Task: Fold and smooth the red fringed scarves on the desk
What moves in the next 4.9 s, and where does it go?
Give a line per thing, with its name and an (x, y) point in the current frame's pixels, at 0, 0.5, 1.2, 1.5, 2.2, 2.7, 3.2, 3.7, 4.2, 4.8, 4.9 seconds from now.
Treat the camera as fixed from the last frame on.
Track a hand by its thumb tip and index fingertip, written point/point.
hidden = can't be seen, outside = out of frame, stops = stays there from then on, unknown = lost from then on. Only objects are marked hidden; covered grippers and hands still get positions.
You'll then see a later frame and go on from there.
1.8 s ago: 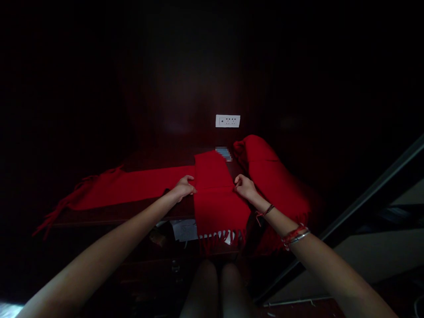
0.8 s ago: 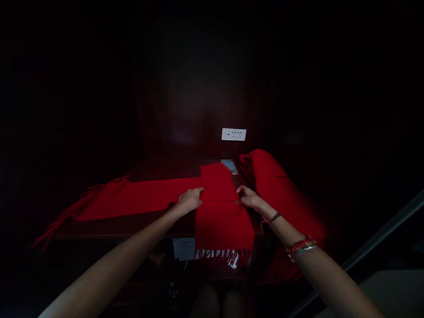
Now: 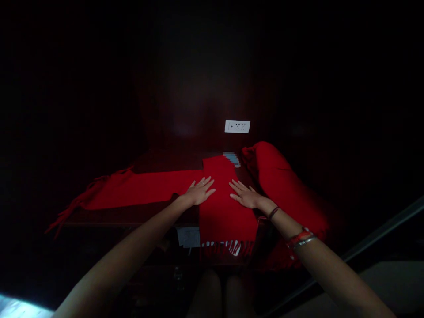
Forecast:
red fringed scarf: (219, 192) (217, 192) (206, 186) (206, 186) (212, 187) (211, 188) (167, 191) (188, 186) (203, 188) stops
left hand: (214, 191)/(214, 181) (211, 189)/(214, 181) (170, 177)/(161, 173) (195, 175)/(190, 169) (195, 181)/(190, 174) (201, 183)/(198, 176) (140, 170)/(142, 170) (185, 182)/(182, 175) (201, 175)/(195, 170) (196, 197)/(191, 178) (195, 198)/(189, 178)
right hand: (231, 195)/(230, 184) (227, 190)/(227, 180) (228, 184)/(227, 177) (231, 181)/(233, 175) (245, 181)/(245, 170) (241, 174)/(241, 165) (164, 179)/(165, 176) (198, 206)/(198, 196) (213, 199)/(211, 203) (219, 186)/(226, 173) (221, 194)/(225, 177)

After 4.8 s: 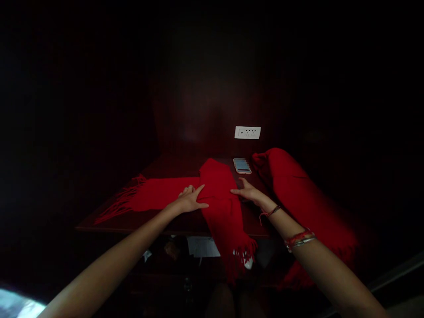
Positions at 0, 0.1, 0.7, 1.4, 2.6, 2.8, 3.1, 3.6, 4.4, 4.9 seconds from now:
red fringed scarf: (214, 193) (213, 194) (215, 200) (217, 199) (215, 196) (212, 195) (209, 198) (216, 206) (220, 210) (222, 209)
left hand: (208, 205)/(202, 185) (207, 205)/(200, 185) (202, 204)/(204, 194) (206, 200)/(211, 191) (208, 191)/(210, 184) (196, 183)/(196, 177) (147, 194)/(143, 192) (212, 160)/(214, 159) (211, 166)/(213, 166) (217, 174)/(219, 171)
right hand: (232, 194)/(237, 180) (234, 202)/(237, 184) (243, 206)/(241, 193) (237, 202)/(231, 197) (231, 199)/(231, 188) (231, 198)/(232, 186) (233, 197)/(234, 186) (221, 199)/(224, 184) (224, 204)/(224, 191) (228, 201)/(226, 190)

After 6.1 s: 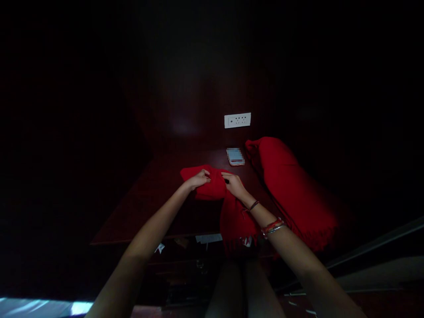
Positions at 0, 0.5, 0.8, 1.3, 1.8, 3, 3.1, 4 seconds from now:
red fringed scarf: (222, 193) (224, 195) (223, 195) (223, 195) (228, 190) (229, 199) (230, 194) (221, 176)
left hand: (210, 182)/(211, 175) (217, 180)/(214, 176) (210, 181)/(212, 176) (213, 180)/(208, 167) (207, 178)/(209, 173) (199, 180)/(198, 171) (199, 181)/(197, 174) (191, 166)/(190, 168)
right hand: (223, 182)/(217, 182) (222, 182)/(215, 177) (221, 183)/(217, 182) (222, 184)/(221, 185) (238, 169)/(237, 173) (240, 191)/(232, 184) (241, 181)/(235, 179) (242, 175)/(237, 168)

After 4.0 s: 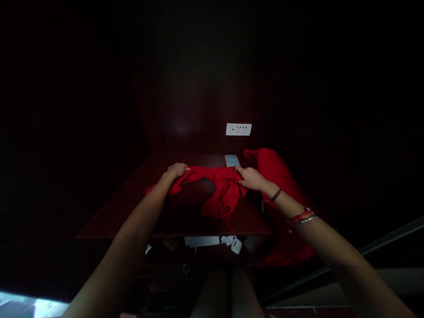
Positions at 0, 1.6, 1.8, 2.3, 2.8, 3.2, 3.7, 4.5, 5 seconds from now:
red fringed scarf: (219, 180) (215, 190) (215, 190) (214, 166) (196, 185) (191, 175) (199, 129) (203, 181) (194, 184)
right hand: (239, 181)/(234, 174) (246, 178)/(245, 173) (233, 178)/(232, 173) (248, 178)/(248, 173) (231, 192)/(226, 179) (206, 168)/(203, 169) (265, 130)/(260, 126) (259, 167)/(261, 165) (204, 200)/(201, 186)

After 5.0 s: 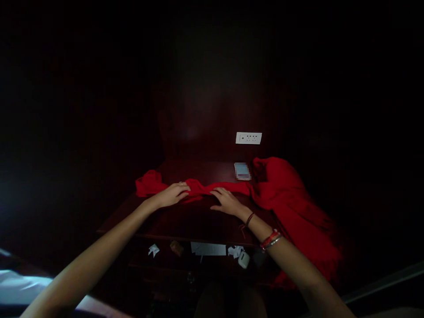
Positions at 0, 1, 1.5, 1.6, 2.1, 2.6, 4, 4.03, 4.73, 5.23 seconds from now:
red fringed scarf: (202, 189) (216, 153) (212, 163) (208, 162) (216, 180) (201, 145) (199, 151) (196, 147) (194, 186) (190, 176)
left hand: (190, 193)/(192, 197) (178, 156)/(182, 156) (142, 146)/(148, 145) (133, 144)/(138, 144) (219, 175)/(220, 165) (193, 114)/(196, 117) (179, 115)/(173, 118) (175, 114)/(169, 117) (166, 138)/(162, 142) (195, 141)/(193, 147)
right hand: (211, 206)/(209, 192) (262, 133)/(261, 140) (286, 140)/(286, 145) (278, 149)/(279, 156) (237, 153)/(239, 160) (239, 165)/(243, 168) (266, 165)/(258, 161) (270, 164)/(263, 160) (274, 165)/(271, 165) (203, 168)/(203, 173)

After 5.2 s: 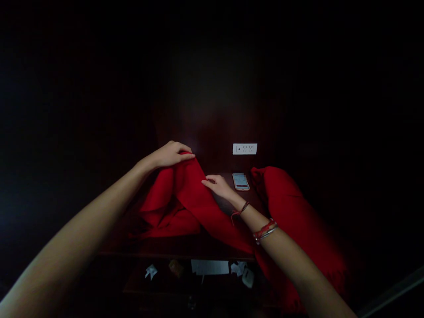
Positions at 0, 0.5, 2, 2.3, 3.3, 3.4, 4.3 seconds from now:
red fringed scarf: (189, 190) (181, 167) (213, 178) (218, 190) (208, 193) (217, 190) (219, 192)
left hand: (194, 157)/(191, 162) (145, 122)/(141, 123) (162, 163)/(161, 166) (181, 175)/(181, 177) (189, 179)/(188, 184) (191, 184)/(190, 187) (222, 172)/(222, 176)
right hand: (202, 182)/(202, 187) (246, 190)/(245, 193) (293, 162)/(294, 163) (285, 163)/(283, 165) (236, 165)/(238, 166) (252, 155)/(254, 156) (227, 178)/(223, 175)

